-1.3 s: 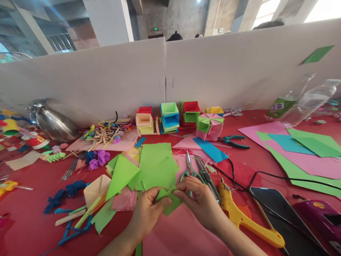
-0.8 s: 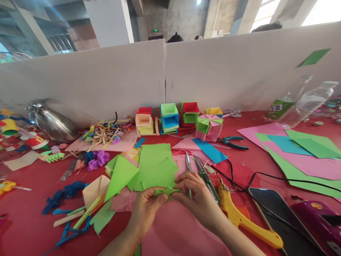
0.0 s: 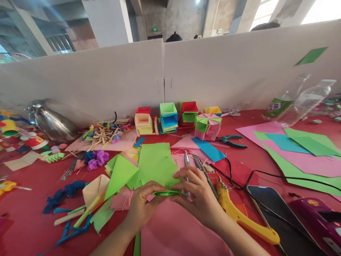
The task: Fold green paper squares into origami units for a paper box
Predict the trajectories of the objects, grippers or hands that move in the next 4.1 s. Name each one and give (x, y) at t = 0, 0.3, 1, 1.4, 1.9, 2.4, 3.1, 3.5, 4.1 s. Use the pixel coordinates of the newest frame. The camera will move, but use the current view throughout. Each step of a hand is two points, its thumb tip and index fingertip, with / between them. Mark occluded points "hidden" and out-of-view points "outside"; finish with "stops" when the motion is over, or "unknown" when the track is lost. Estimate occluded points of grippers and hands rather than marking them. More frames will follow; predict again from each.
left hand: (167, 195)/(169, 194) (170, 196)/(170, 199) (168, 192)/(171, 188) (168, 191)/(172, 188) (161, 187)/(160, 193) (166, 190)/(164, 198) (165, 189)/(157, 204) (165, 188)/(162, 202) (167, 194)/(156, 202)
right hand: (171, 197)/(172, 191) (171, 194)/(175, 196) (173, 189)/(182, 197) (174, 185)/(178, 196) (178, 181)/(182, 191) (173, 187)/(180, 195) (173, 185)/(175, 193) (169, 191)/(175, 193) (171, 192)/(188, 198)

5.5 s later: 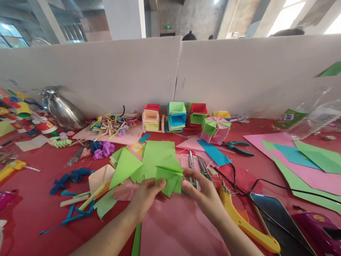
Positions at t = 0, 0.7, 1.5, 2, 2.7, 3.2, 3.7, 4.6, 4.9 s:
folded green origami paper: (170, 179) (181, 183) (178, 183) (175, 194) (171, 183) (168, 178) (173, 197) (165, 197) (163, 198)
left hand: (167, 179)/(171, 187) (165, 179)/(166, 194) (174, 190)/(169, 200) (179, 194)/(182, 193) (162, 176)/(163, 179) (160, 172)/(168, 172) (158, 173)/(174, 188) (164, 185)/(153, 188) (162, 187)/(154, 190)
right hand: (184, 179)/(182, 172) (183, 179)/(180, 179) (180, 180)/(179, 183) (179, 186)/(177, 181) (174, 204)/(170, 175) (172, 190)/(171, 178) (182, 196)/(183, 200) (179, 188)/(189, 196) (180, 193)/(186, 200)

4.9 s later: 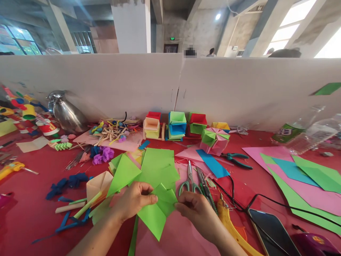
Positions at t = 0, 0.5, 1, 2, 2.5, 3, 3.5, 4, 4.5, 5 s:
folded green origami paper: (159, 209) (167, 188) (171, 197) (167, 193) (168, 196) (169, 199) (167, 197) (169, 204) (171, 209) (172, 207)
left hand: (159, 198)/(150, 201) (170, 207)/(175, 189) (169, 196)/(173, 203) (162, 187)/(156, 191) (163, 186)/(161, 195) (165, 189)/(165, 197) (164, 198)/(166, 196) (165, 195)/(168, 200) (168, 202)/(166, 200) (162, 191)/(168, 195)
right hand: (177, 205)/(182, 213) (177, 192)/(177, 204) (179, 197)/(175, 184) (181, 196)/(179, 185) (179, 198)/(175, 191) (179, 199)/(177, 195) (183, 196)/(182, 202) (175, 206)/(168, 197) (173, 211)/(165, 200) (178, 205)/(166, 205)

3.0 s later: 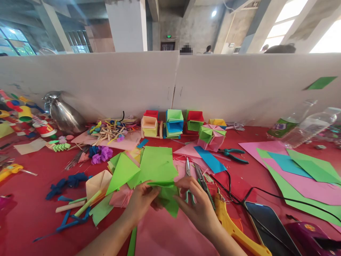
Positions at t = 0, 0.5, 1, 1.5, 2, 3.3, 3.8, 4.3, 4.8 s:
folded green origami paper: (167, 194) (165, 193) (168, 199) (169, 203) (170, 202) (173, 196) (173, 194) (177, 195) (174, 195)
left hand: (163, 185)/(163, 192) (163, 194)/(164, 192) (163, 191)/(167, 195) (166, 197)/(164, 195) (160, 186)/(166, 190) (165, 196)/(167, 190) (165, 196)/(167, 185) (162, 201)/(168, 188) (166, 195)/(167, 183)
right hand: (176, 193)/(175, 189) (181, 191)/(179, 197) (173, 200)/(166, 192) (171, 206)/(163, 196) (176, 199)/(165, 200) (178, 187)/(182, 194) (183, 189)/(177, 188) (184, 191)/(176, 191) (178, 184)/(182, 196)

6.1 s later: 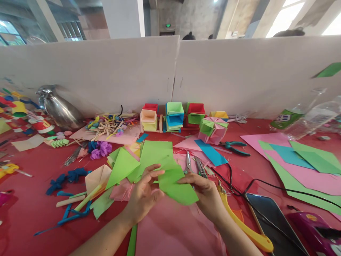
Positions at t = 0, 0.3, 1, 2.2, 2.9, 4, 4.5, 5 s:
folded green origami paper: (176, 185) (174, 188) (173, 193) (167, 178) (169, 184) (177, 180) (172, 183) (172, 181)
left hand: (162, 190)/(163, 173) (164, 184)/(163, 192) (168, 192)/(166, 197) (166, 186)/(168, 193) (165, 185)/(167, 188) (167, 192)/(169, 179) (164, 185)/(166, 181) (164, 186)/(166, 182)
right hand: (181, 184)/(177, 184) (178, 188)/(174, 186) (175, 199)/(166, 197) (176, 188)/(174, 165) (180, 185)/(178, 173) (179, 183)/(179, 177) (177, 184)/(177, 180) (177, 181)/(178, 189)

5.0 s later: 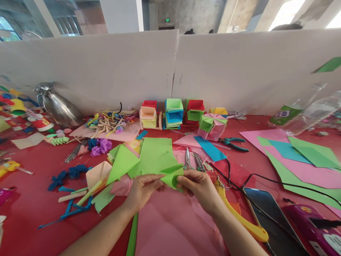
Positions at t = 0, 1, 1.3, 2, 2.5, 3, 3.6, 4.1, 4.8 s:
folded green origami paper: (172, 176) (171, 174) (172, 175) (171, 174) (168, 175) (165, 172) (165, 173) (172, 179) (169, 176)
left hand: (164, 181)/(166, 177) (166, 182)/(161, 176) (165, 181)/(163, 181) (165, 178)/(164, 180) (166, 179)/(167, 188) (163, 176)/(158, 188) (163, 175)/(160, 189) (168, 182)/(164, 193) (173, 191)/(170, 183)
right hand: (177, 176)/(178, 183) (176, 175)/(179, 180) (177, 174)/(182, 179) (177, 175)/(182, 180) (175, 177)/(177, 163) (168, 187)/(172, 161) (182, 175)/(180, 160) (180, 177)/(180, 176) (180, 172)/(181, 171)

